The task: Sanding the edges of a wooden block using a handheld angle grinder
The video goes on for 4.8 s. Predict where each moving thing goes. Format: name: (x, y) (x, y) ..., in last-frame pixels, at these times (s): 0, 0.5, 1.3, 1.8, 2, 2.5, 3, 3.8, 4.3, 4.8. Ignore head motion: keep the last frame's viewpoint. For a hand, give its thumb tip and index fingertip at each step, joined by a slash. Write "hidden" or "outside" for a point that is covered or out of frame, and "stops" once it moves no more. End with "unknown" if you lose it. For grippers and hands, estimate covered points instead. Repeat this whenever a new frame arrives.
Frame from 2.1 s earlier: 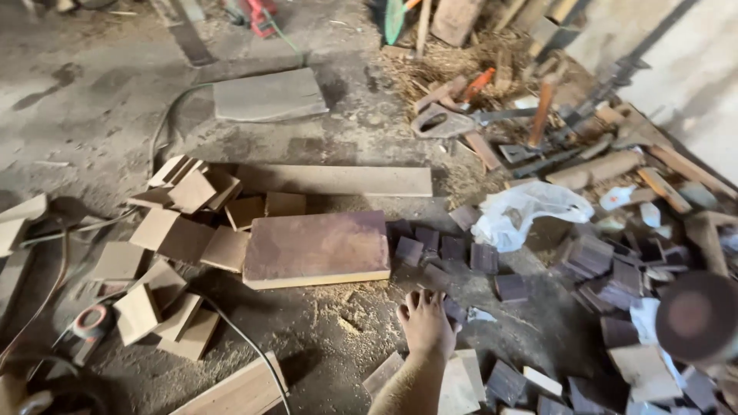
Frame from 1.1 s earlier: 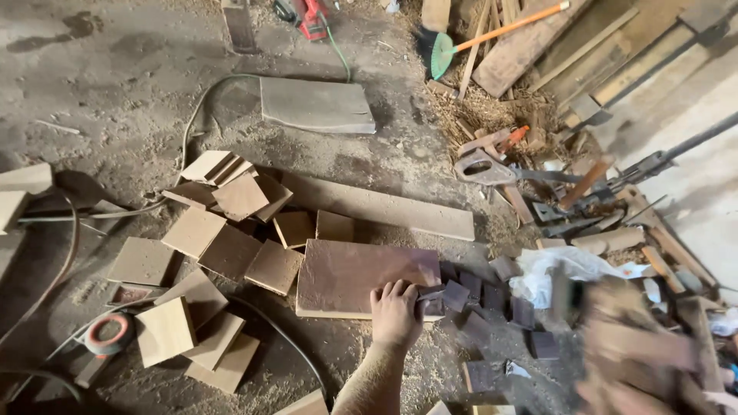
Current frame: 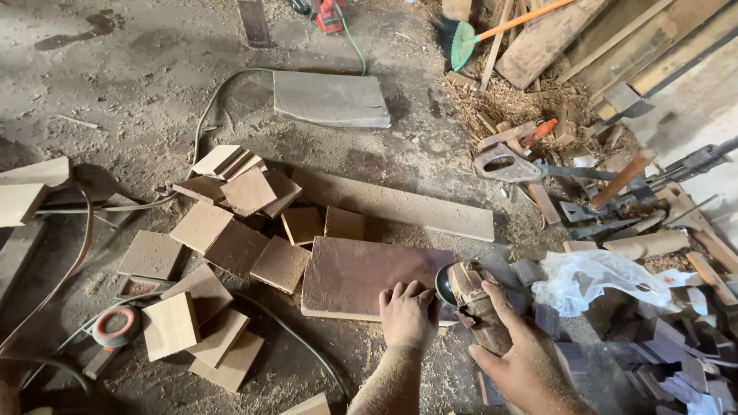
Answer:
angle grinder with sanding disc: (482, 308) (496, 300) (483, 300) (497, 293) (494, 295) (483, 298) (516, 295) (470, 297) (480, 292) (469, 298)
small dark wooden block: (444, 309) (445, 306) (447, 307) (443, 302) (443, 303) (446, 306) (431, 297) (440, 305) stops
right hand: (477, 354)/(486, 284) (489, 341)/(508, 275) (473, 338)/(495, 272) (488, 329)/(511, 264) (484, 330)/(511, 263) (473, 336)/(494, 269) (503, 336)/(535, 268) (463, 341)/(480, 274) (473, 332)/(490, 267) (461, 342)/(482, 272)

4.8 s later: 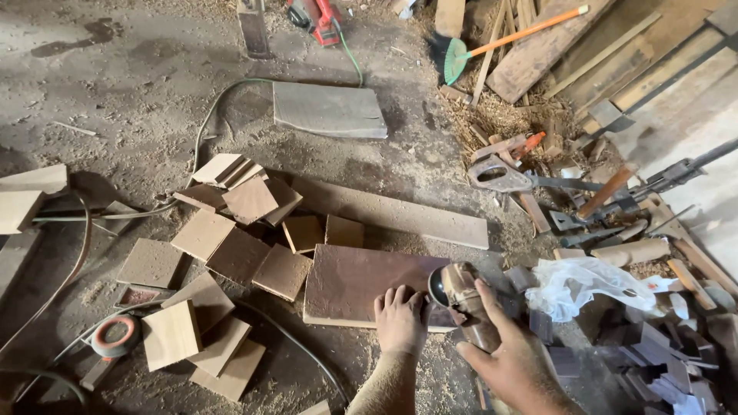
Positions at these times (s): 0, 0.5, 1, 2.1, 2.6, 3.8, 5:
angle grinder with sanding disc: (470, 307) (502, 301) (498, 310) (467, 307) (500, 303) (503, 310) (474, 306)
right hand: (463, 351)/(483, 281) (489, 333)/(522, 272) (485, 348)/(515, 282) (464, 352)/(476, 283) (491, 341)/(513, 277) (494, 352)/(516, 286) (468, 348)/(483, 281)

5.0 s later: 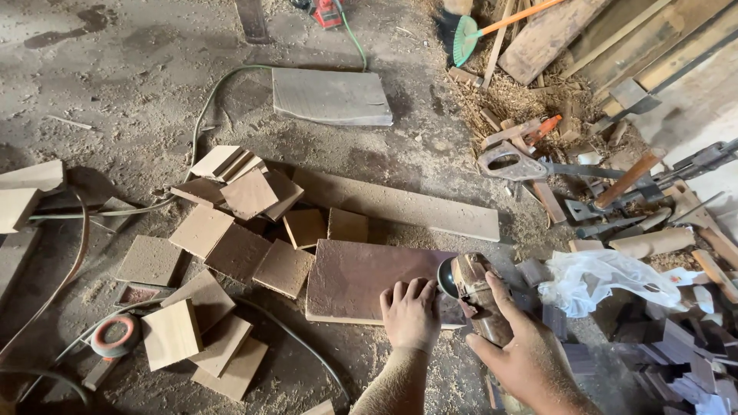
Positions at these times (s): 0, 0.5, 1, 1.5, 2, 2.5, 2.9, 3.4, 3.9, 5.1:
angle grinder with sanding disc: (481, 300) (513, 302) (481, 303) (505, 296) (525, 314) (494, 287) (480, 283) (477, 290) (458, 289) (461, 294)
small dark wooden block: (449, 308) (448, 301) (446, 308) (446, 304) (442, 290) (440, 302) (441, 299) (439, 295) (432, 298) (435, 303)
left hand: (443, 292)/(432, 281) (441, 293)/(434, 285) (441, 294)/(431, 283) (440, 294)/(432, 288) (445, 299)/(424, 274) (431, 290)/(420, 275) (435, 292)/(427, 291) (434, 290)/(420, 297) stops
right hand: (474, 343)/(490, 274) (504, 341)/(527, 277) (475, 347)/(490, 279) (496, 335)/(516, 271) (514, 346)/(539, 285) (482, 315)/(515, 254) (466, 316)/(498, 260) (462, 321)/(496, 265) (445, 318)/(475, 263) (448, 323)/(478, 270)

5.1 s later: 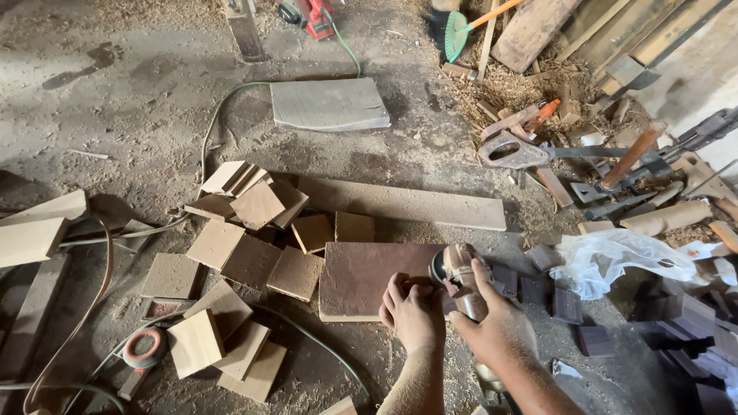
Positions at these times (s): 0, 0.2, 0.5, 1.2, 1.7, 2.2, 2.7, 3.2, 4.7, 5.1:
angle grinder with sanding disc: (467, 286) (475, 283) (460, 281) (512, 275) (508, 288) (492, 283) (479, 285) (476, 287) (454, 283) (470, 288)
small dark wooden block: (444, 297) (446, 293) (433, 290) (445, 275) (431, 286) (443, 286) (442, 279) (442, 282) (434, 287) (437, 286)
left hand: (442, 288)/(434, 292) (443, 289)/(434, 293) (437, 292)/(432, 293) (440, 287)/(415, 278) (449, 287)/(410, 270) (465, 310)/(435, 281) (461, 331)/(438, 293) (460, 334)/(440, 294) stops
right hand: (456, 315)/(482, 260) (462, 310)/(493, 257) (449, 312)/(473, 255) (496, 302)/(538, 252) (491, 319)/(530, 272) (478, 313)/(514, 263) (469, 316)/(497, 261) (466, 316)/(494, 263) (446, 316)/(465, 260) (460, 320)/(486, 266)

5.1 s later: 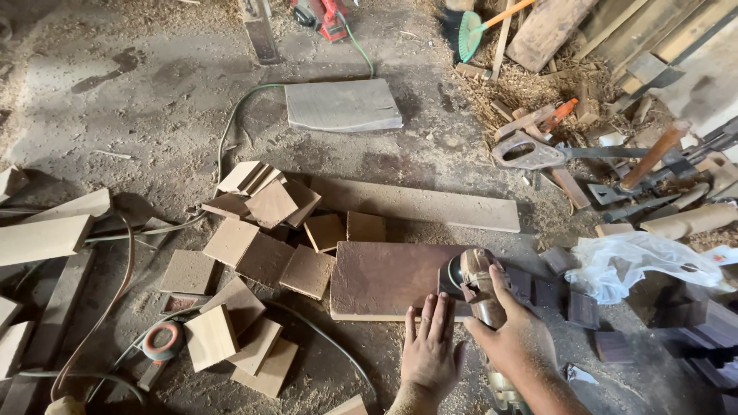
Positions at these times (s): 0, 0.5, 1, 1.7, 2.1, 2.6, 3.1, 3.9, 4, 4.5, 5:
angle grinder with sanding disc: (482, 290) (473, 290) (477, 289) (527, 298) (521, 288) (492, 284) (479, 283) (474, 283) (472, 283) (458, 286) (462, 286)
left hand: (467, 340)/(449, 299) (468, 344)/(450, 303) (469, 339)/(451, 300) (455, 287)/(450, 270) (454, 297)/(458, 284) (464, 330)/(450, 292) (471, 336)/(449, 296) (468, 328)/(445, 292) (467, 331)/(446, 292) (460, 335)/(455, 297) (460, 328)/(450, 296)
right hand: (471, 322)/(499, 268) (463, 325)/(485, 268) (467, 321)/(491, 265) (509, 330)/(549, 280) (501, 317)/(546, 270) (484, 318)/(514, 260) (470, 315)/(498, 261) (465, 311)/(492, 258) (462, 311)/(491, 261) (452, 320)/(468, 262) (455, 320)/(476, 261)

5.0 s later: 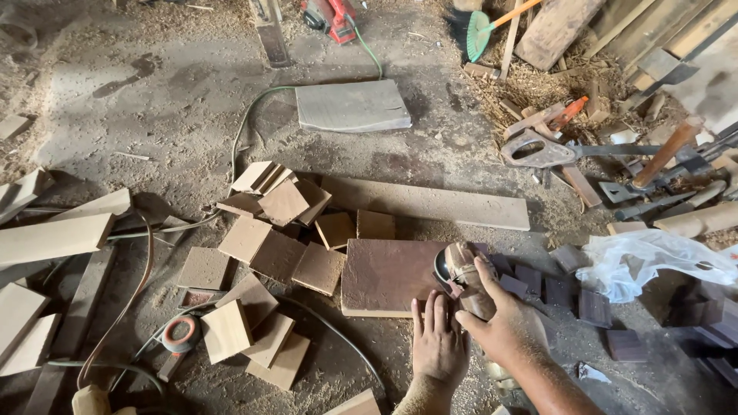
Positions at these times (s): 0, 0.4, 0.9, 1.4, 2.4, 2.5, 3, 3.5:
angle grinder with sanding disc: (468, 284) (465, 284) (482, 278) (524, 278) (507, 285) (506, 284) (493, 280) (477, 279)
small dark wooden block: (446, 284) (448, 285) (448, 279) (457, 277) (466, 274) (467, 273) (462, 274) (457, 278)
left hand: (467, 326)/(457, 294) (468, 327)/(455, 301) (468, 331)/(455, 291) (444, 292)/(445, 272) (484, 328)/(466, 288) (484, 329)/(466, 287) (483, 330)/(467, 289) (480, 331)/(466, 295)
right hand: (461, 317)/(482, 259) (459, 320)/(473, 261) (474, 309)/(494, 252) (510, 311)/(548, 254) (493, 315)/(527, 262) (492, 316)/(525, 263) (480, 307)/(511, 255) (467, 310)/(492, 254)

